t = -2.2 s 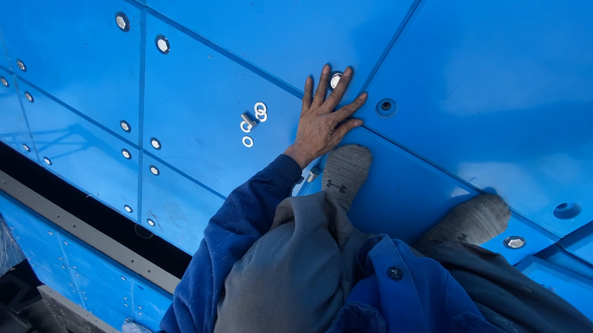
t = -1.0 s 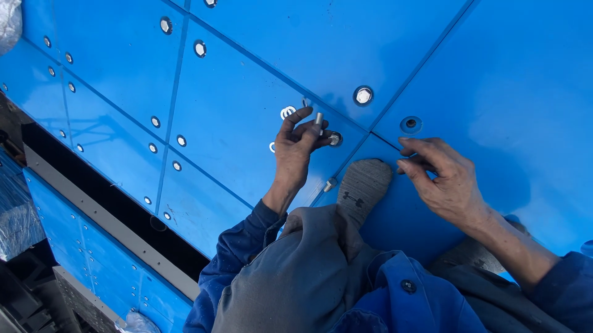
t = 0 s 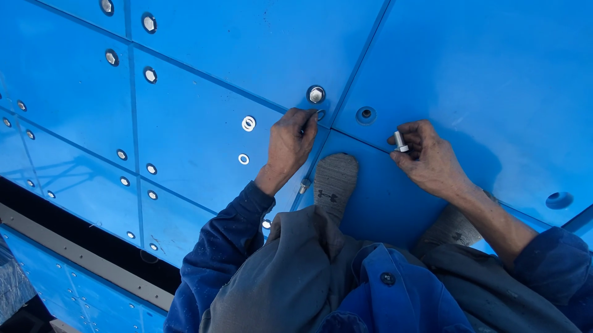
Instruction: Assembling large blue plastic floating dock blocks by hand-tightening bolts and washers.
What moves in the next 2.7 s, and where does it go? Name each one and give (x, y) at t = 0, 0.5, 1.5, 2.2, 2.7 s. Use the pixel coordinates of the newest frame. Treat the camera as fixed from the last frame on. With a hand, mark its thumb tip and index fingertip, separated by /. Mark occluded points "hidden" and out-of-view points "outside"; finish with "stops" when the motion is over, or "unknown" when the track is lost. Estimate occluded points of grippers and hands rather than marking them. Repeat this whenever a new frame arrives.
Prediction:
steel hex bolt: (400, 142) (384, 127) hidden hidden (376, 123)
flat steel washer: (320, 115) (371, 115) hidden hidden hidden
left hand: (316, 118)/(315, 113) (361, 110)/(358, 104) (346, 146)/(344, 127) (350, 145)/(343, 125) (354, 140)/(346, 124)
right hand: (396, 155)/(401, 132) (384, 139)/(385, 124) (378, 128)/(367, 121) (384, 135)/(373, 125) (377, 130)/(383, 126)

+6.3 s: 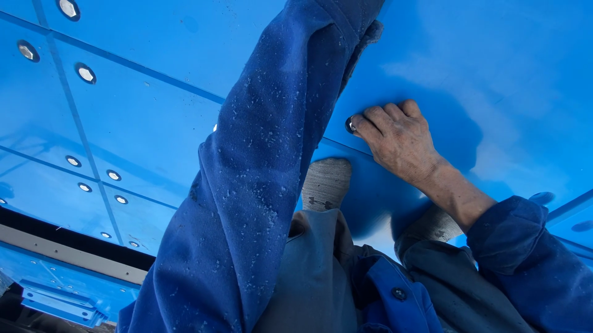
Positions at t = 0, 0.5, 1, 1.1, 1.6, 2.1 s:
steel hex bolt: (353, 125) (348, 122) (346, 124) (346, 121) (348, 112) (339, 114)
pair of steel washers: (213, 121) (213, 121) (213, 121) (213, 121) (213, 121) (205, 134)
right hand: (360, 130)/(355, 122) (356, 130)/(352, 123) (361, 130)/(350, 123) (357, 129)/(350, 123) (350, 120)/(363, 113) (388, 132)/(393, 113)

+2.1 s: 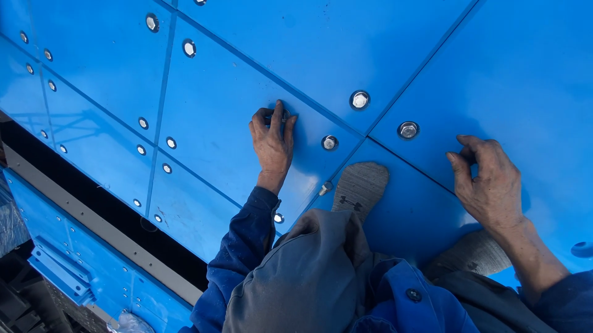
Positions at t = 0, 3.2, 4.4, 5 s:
pair of steel washers: (282, 115) hidden (579, 67) (579, 67)
steel hex bolt: hidden (482, 63) outside outside
left hand: (293, 118)/(279, 102) (459, 75)/(466, 62) (495, 36)/outside (508, 42)/outside
right hand: (448, 158)/(458, 142) (494, 60)/(506, 42) outside outside

